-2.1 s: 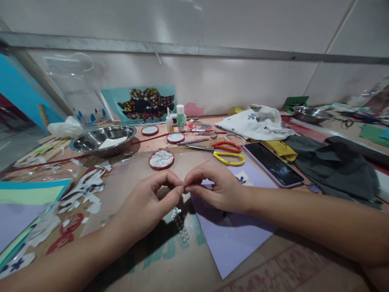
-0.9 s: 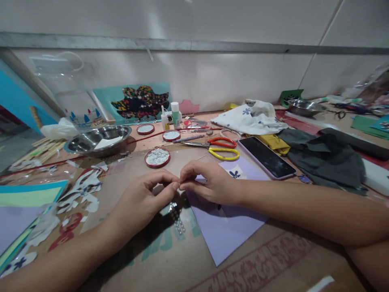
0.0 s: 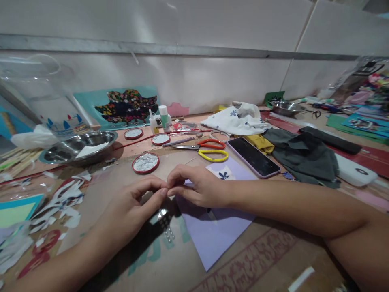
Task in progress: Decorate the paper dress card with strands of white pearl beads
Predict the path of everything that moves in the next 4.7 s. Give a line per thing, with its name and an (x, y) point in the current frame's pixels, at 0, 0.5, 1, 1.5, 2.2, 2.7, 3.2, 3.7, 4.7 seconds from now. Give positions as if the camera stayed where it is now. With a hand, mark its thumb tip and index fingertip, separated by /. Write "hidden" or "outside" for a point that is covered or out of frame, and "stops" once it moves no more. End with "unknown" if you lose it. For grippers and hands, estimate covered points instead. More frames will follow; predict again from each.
left hand: (171, 190)/(173, 194) (168, 190)/(171, 196) (169, 190)/(171, 197) (164, 185)/(170, 189) (168, 192)/(170, 197) (166, 196)/(167, 202) (166, 190)/(170, 197) (171, 187)/(173, 192) (166, 195)/(166, 202)
right hand: (168, 196)/(170, 192) (170, 196)/(168, 194) (167, 198)/(167, 194) (172, 188)/(169, 188) (172, 190)/(168, 190) (167, 198)/(168, 196) (170, 191)/(168, 190) (169, 186)/(167, 188) (169, 198)/(164, 198)

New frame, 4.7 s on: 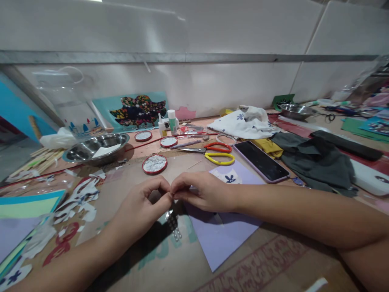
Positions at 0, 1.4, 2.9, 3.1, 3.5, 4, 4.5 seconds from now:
left hand: (173, 194)/(173, 202) (172, 189)/(172, 198) (160, 173)/(156, 188) unknown
right hand: (176, 198)/(172, 198) (178, 196)/(176, 191) (178, 190)/(178, 186) stops

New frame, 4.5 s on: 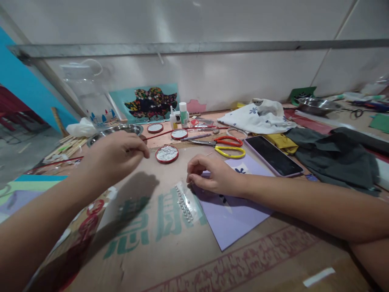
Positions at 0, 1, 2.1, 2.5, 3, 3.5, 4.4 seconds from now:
small white paper piece: (189, 182) (189, 183) (188, 181) (186, 184) (183, 188) stops
left hand: (145, 152)/(150, 158) (187, 178)/(188, 181) (186, 174)/(183, 183) (183, 188)/(178, 188) (183, 187)/(186, 183) stops
right hand: (191, 178)/(191, 175) (191, 182)/(186, 180) (190, 179)/(184, 178) (190, 180)/(187, 183) (186, 192)/(185, 197) (185, 194)/(185, 200) (195, 194)/(188, 202)

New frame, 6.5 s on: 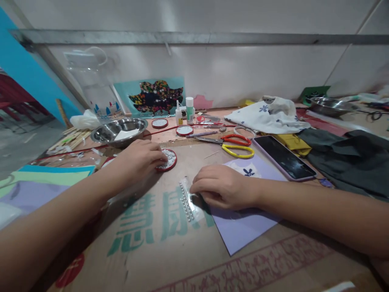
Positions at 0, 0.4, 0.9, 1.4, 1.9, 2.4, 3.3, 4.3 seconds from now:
small white paper piece: hidden (161, 157) (184, 169) (198, 180) (197, 178) (198, 181) (196, 192) (197, 184)
left hand: (164, 161)/(164, 167) (160, 157)/(158, 159) (187, 167)/(183, 170) (203, 180)/(197, 180) (200, 176)/(198, 183) (197, 178)/(199, 181) (194, 183)/(199, 191) (197, 183)/(200, 192)
right hand: (200, 192)/(191, 196) (200, 192)/(192, 197) (199, 180)/(194, 179) (199, 180)/(197, 180) (199, 179)/(196, 178) (199, 179)/(199, 179) (195, 188)/(200, 184) (195, 191)/(200, 187)

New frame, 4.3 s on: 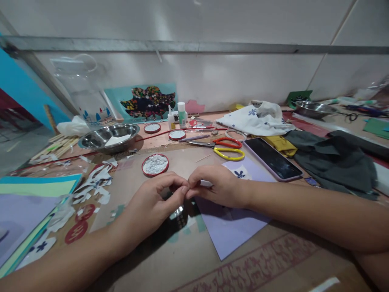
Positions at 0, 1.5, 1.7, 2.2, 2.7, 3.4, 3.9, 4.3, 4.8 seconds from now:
small white paper piece: (188, 189) (186, 188) (186, 189) (186, 189) (187, 188) (185, 193) (187, 185) (188, 180) (189, 182)
left hand: (188, 187)/(191, 197) (186, 186)/(189, 193) (185, 187)/(188, 195) (184, 188)/(187, 195) (186, 185)/(188, 193) (182, 188)/(185, 197) (184, 181)/(188, 183) (182, 180)/(189, 180) unknown
right hand: (185, 197)/(191, 192) (191, 187)/(189, 186) (190, 191)/(187, 188) (190, 191)/(186, 188) (190, 187)/(189, 184) (188, 193)/(186, 189) (189, 181)/(188, 179) (191, 178)/(191, 175) (191, 177)/(191, 176)

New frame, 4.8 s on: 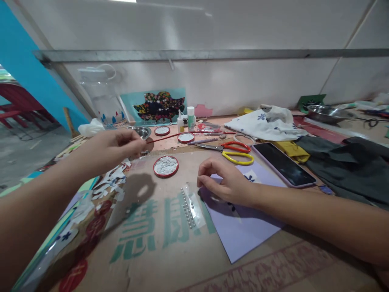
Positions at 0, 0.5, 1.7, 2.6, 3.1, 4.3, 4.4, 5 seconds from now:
small white paper piece: (199, 184) (196, 191) (189, 199) (191, 194) hidden hidden hidden hidden
right hand: (201, 179)/(201, 178) (197, 187)/(196, 188) (194, 201)/(193, 205) (196, 208)/(197, 210) (196, 208)/(197, 207) (195, 204)/(194, 203) stops

